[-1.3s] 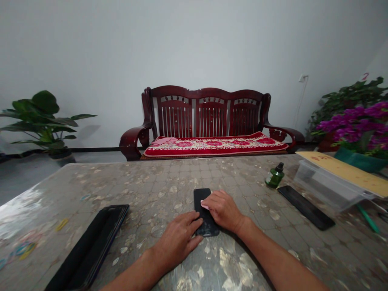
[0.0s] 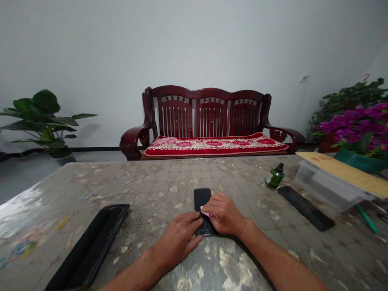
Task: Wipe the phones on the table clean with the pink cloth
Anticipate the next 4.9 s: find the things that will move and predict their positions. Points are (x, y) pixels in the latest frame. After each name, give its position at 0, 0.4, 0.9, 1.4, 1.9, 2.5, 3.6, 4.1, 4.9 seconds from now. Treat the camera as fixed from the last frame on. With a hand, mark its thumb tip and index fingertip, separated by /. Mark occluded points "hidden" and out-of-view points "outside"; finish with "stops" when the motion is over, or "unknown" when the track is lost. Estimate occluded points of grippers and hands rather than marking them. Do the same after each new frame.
small pink cloth: (204, 211) (205, 209) (199, 205) (200, 207) (203, 207) (207, 201) (207, 213) (206, 211) (210, 199)
left hand: (198, 236)/(203, 225) (199, 235)/(204, 226) (199, 236)/(204, 225) (199, 236)/(204, 225) (198, 237)/(203, 224) (199, 236)/(203, 224) (195, 204)/(214, 194) (186, 216)/(200, 201) (191, 221)/(192, 202)
right hand: (210, 211)/(204, 212) (209, 209)/(204, 210) (204, 205)/(197, 206) (206, 207)/(199, 208) (209, 206)/(202, 207) (210, 202)/(203, 204) (211, 212)/(204, 214) (212, 212)/(204, 214) (213, 202)/(208, 203)

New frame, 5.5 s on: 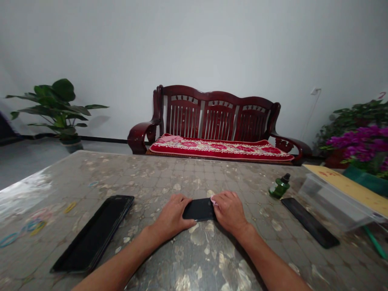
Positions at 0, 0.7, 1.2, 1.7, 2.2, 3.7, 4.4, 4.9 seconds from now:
small pink cloth: (214, 202) (208, 207) (207, 209) (211, 209) (210, 208) (209, 212) (213, 207) (214, 206)
right hand: (214, 203)/(210, 203) (212, 210)/(208, 209) (212, 212)/(207, 210) (215, 211)/(210, 211) (215, 212)/(209, 210) (215, 217)/(208, 214) (217, 212)/(211, 210) (220, 211)/(213, 210)

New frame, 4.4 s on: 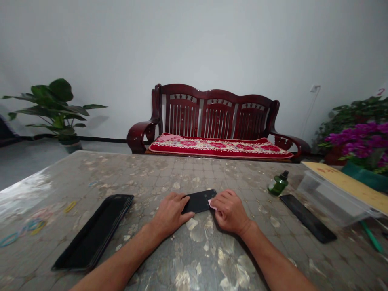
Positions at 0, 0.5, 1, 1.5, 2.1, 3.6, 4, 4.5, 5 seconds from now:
small pink cloth: (212, 205) (213, 204) (216, 198) (220, 194) (220, 193) (221, 193) (222, 190) (224, 194) (215, 193)
left hand: (191, 213)/(190, 199) (191, 214)/(190, 201) (191, 213)/(191, 201) (188, 205)/(189, 200) (188, 203)/(186, 201) (189, 205)/(187, 204) (188, 203)/(187, 202) (185, 201)/(185, 199) (186, 200)/(189, 194)
right hand: (216, 209)/(210, 207) (219, 209)/(212, 207) (220, 202)/(213, 199) (220, 196)/(213, 192) (220, 194)/(213, 190) (223, 195)/(216, 189) (222, 191)/(218, 187) (223, 194)/(218, 190) (217, 195)/(212, 190)

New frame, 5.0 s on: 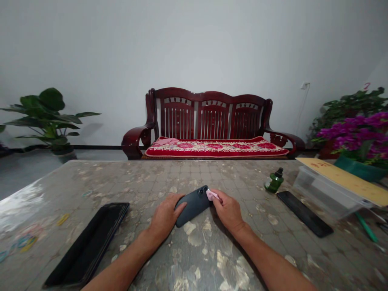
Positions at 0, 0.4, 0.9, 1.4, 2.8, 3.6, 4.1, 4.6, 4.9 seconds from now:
dark blue smartphone: (193, 205) (197, 209) (201, 216) (203, 217) (211, 220) stops
left hand: (183, 204)/(186, 197) (191, 231)/(193, 202) (195, 239)/(200, 211) (198, 242)/(202, 215) (207, 248)/(207, 224) stops
right hand: (213, 196)/(209, 192) (214, 197)/(209, 192) (215, 196)/(209, 193) (215, 195)/(210, 193) (216, 194)/(211, 191) (213, 205)/(207, 204) (215, 201)/(209, 202) (215, 202)/(209, 203) (220, 200)/(212, 201)

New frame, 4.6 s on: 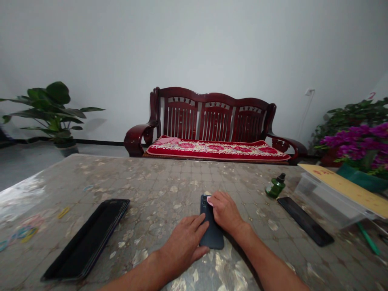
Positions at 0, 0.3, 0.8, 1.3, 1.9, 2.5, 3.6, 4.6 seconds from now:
small pink cloth: (210, 200) (215, 198) (215, 201) (214, 205) (211, 210) (216, 203) (204, 208) (214, 202)
right hand: (216, 203)/(209, 205) (220, 202)/(213, 202) (222, 205)/(214, 206) (221, 208)/(214, 210) (218, 212)/(212, 215) (221, 204)/(216, 207) (210, 209)/(202, 211) (220, 204)/(212, 206)

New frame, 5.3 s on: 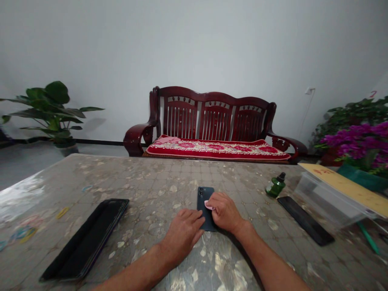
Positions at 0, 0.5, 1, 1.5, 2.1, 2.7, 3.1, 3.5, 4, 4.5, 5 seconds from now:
small pink cloth: (209, 205) (209, 203) (204, 203) (204, 203) (212, 198) (211, 201) (210, 199) (206, 203) (204, 200) (203, 200) (209, 202)
right hand: (215, 205)/(208, 208) (216, 204)/(208, 206) (210, 204)/(203, 207) (211, 203)/(203, 206) (218, 201)/(210, 201) (218, 204)/(210, 205) (216, 202)/(208, 203) (213, 205)/(205, 207) (210, 202)/(201, 204) (209, 202)/(200, 204) (215, 203)/(208, 205)

